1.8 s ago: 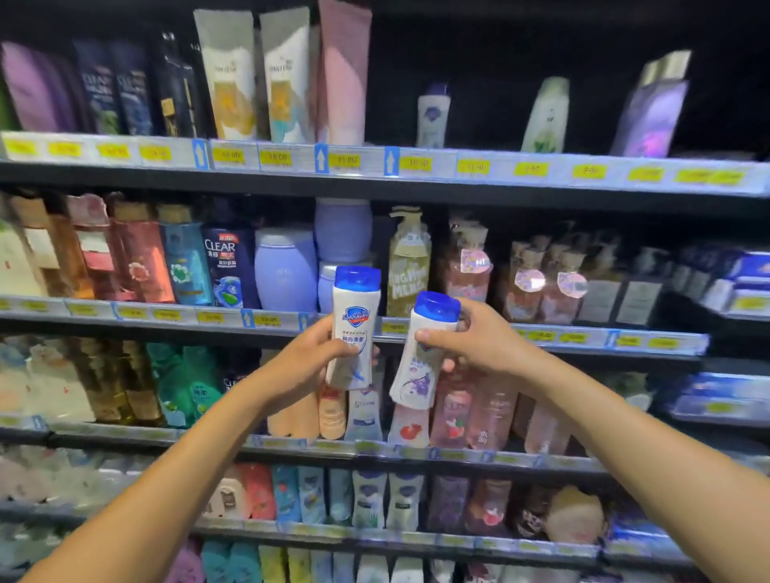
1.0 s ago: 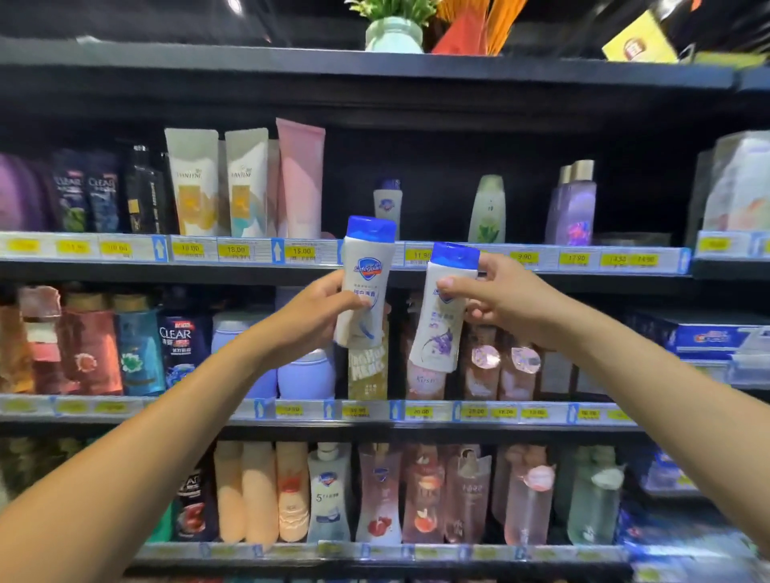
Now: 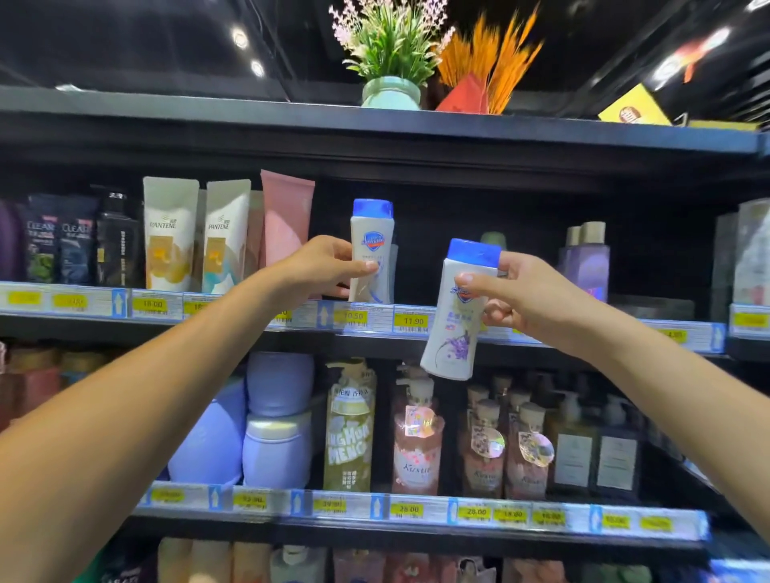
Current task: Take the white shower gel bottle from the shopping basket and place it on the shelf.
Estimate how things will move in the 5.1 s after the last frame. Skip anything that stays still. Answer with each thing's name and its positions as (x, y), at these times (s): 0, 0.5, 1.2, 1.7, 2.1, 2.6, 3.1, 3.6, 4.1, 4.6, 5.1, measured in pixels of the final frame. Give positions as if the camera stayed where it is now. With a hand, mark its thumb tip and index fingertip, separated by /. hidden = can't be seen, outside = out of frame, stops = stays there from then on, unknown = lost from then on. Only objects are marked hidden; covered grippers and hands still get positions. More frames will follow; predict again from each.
white blue-capped shower gel bottle: (372, 252) (374, 263) (374, 263) (374, 264) (376, 263) (379, 265) stops
white shower gel bottle with lavender print: (460, 310) (452, 294) (441, 248) (432, 265) (431, 266) (431, 265) (430, 265) (423, 268) (419, 268) stops
left hand: (379, 263)/(380, 263) (379, 281)/(377, 282) (373, 299)/(361, 299) (375, 287)/(348, 225) (377, 296)/(367, 291) (381, 295)/(372, 291) (383, 296)/(372, 286) (381, 308)/(370, 296) stops
right hand: (458, 277)/(454, 275) (448, 263)/(444, 262) (437, 221)/(436, 213) (425, 247)/(431, 245) (425, 263)/(433, 254) (425, 295)/(431, 288) (427, 298)/(435, 296) (418, 298)/(434, 299) (413, 303)/(427, 292) (410, 305)/(428, 294) (410, 306)/(430, 303)

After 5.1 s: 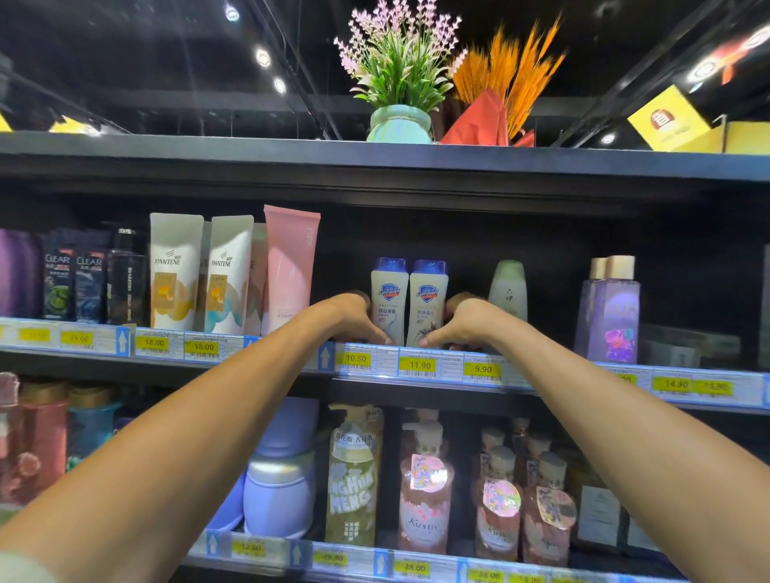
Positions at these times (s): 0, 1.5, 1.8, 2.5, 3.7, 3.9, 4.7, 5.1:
left hand: (391, 345)/(379, 325) outside outside outside outside outside outside outside
right hand: (419, 342)/(441, 336) outside outside outside outside outside outside outside

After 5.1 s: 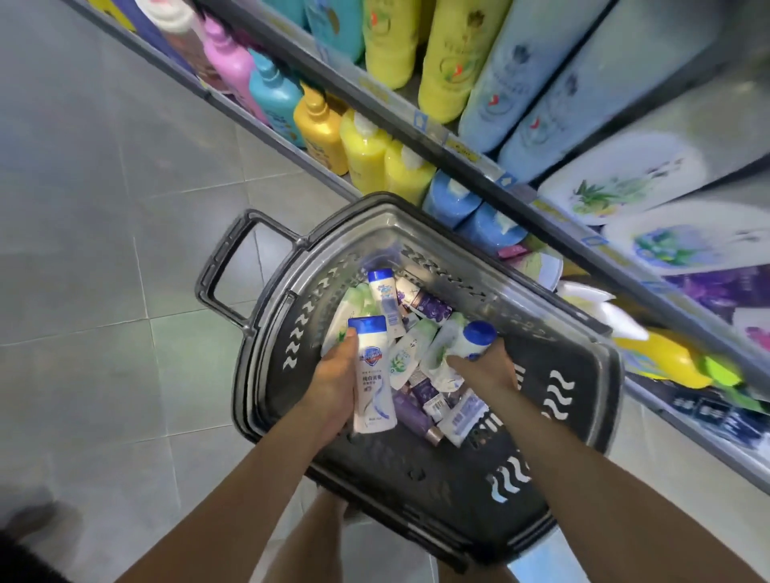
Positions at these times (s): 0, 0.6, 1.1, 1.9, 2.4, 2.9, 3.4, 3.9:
white blue-capped shower gel bottle: (372, 374) (226, 474) hidden hidden hidden hidden hidden hidden
white blue-capped shower gel bottle: (462, 356) (746, 571) hidden hidden hidden hidden hidden hidden
right hand: (450, 361)/(477, 344) (544, 436)/(628, 317) unknown

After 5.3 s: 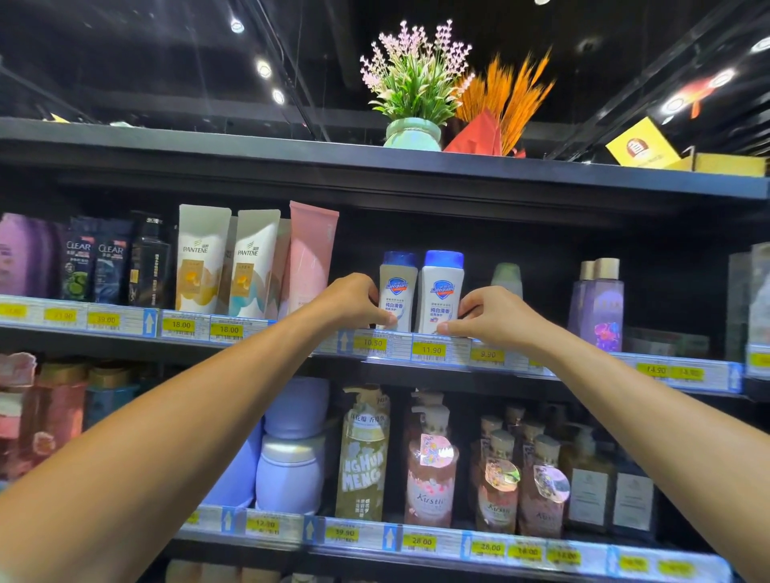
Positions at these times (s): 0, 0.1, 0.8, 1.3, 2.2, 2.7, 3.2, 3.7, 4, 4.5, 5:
left hand: (398, 319)/(388, 314) (397, 321)/(386, 315) (392, 324)/(380, 319) (393, 325)/(380, 314) (359, 373)/(348, 330) outside outside outside outside outside unknown
right hand: (439, 325)/(450, 321) (438, 326)/(452, 322) (433, 325)/(447, 320) (432, 324)/(445, 321) (407, 381)/(418, 370) outside outside outside outside outside outside

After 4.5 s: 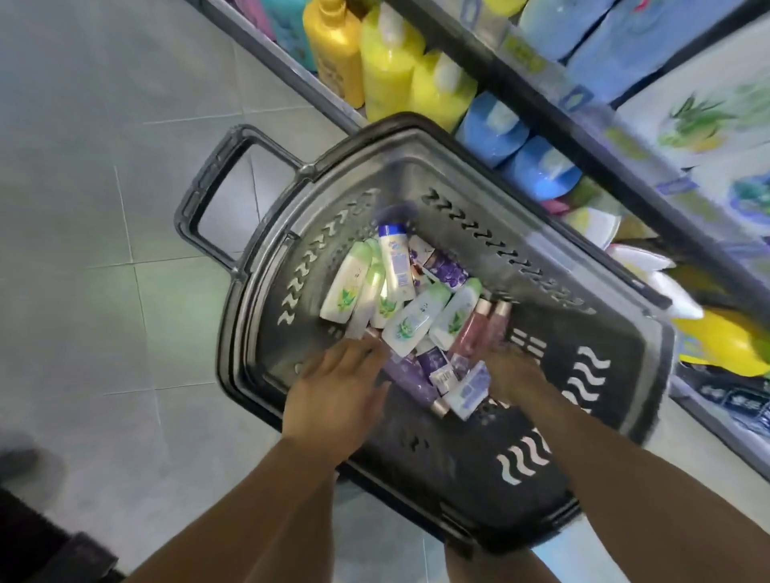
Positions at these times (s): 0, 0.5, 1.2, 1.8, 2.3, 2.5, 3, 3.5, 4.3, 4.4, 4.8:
white blue-capped shower gel bottle: (470, 389) (476, 389) (478, 384) (359, 315) (329, 298) (335, 298) (338, 298) (332, 301) hidden hidden hidden
white shower gel bottle with lavender print: (397, 262) (397, 262) (397, 262) (397, 262) (396, 253) (396, 253) (397, 255) (426, 295) hidden hidden hidden
left hand: (382, 391)/(383, 355) (373, 401)/(382, 365) (383, 398)/(380, 364) (363, 340)/(338, 314) (337, 330)/(305, 287) (339, 326)/(309, 288) (344, 328)/(316, 291) (332, 340)/(307, 294) unknown
right hand: (493, 382)/(478, 359) (524, 381)/(507, 363) (479, 386)/(492, 364) (409, 253)/(390, 294) (382, 271)/(400, 272) (392, 269)/(409, 265) (387, 279)/(409, 276) (407, 319)/(414, 313) unknown

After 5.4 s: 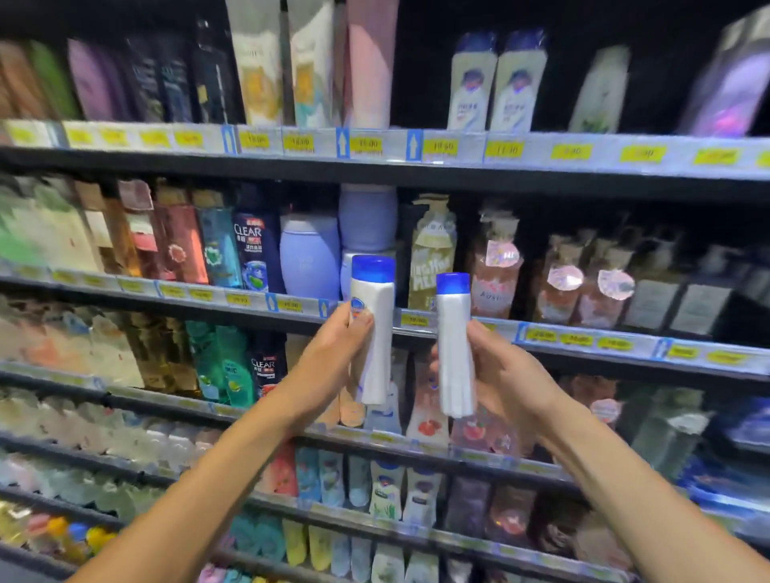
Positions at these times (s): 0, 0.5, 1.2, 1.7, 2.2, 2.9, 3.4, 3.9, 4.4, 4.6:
white blue-capped shower gel bottle: (372, 329) (436, 135) (470, 51) (470, 85) stops
white shower gel bottle with lavender print: (456, 345) (532, 172) (590, 170) (583, 170) (576, 143) (540, 64) (527, 87) stops
left hand: (373, 310)/(384, 323) (453, 110)/(444, 117) (487, 26)/(475, 26) (490, 70)/(472, 80) (485, 81)/(452, 70) (479, 113)/(452, 83) (477, 115)/(453, 81) (475, 124)/(452, 89) stops
right hand: (463, 327)/(435, 333) (535, 152)/(522, 156) (595, 141)/(568, 151) (586, 142)/(561, 149) (582, 115)/(565, 116) (535, 52)/(547, 35) (520, 83)/(540, 67) (517, 121)/(541, 94) (511, 121)/(536, 96) (510, 121)/(536, 94)

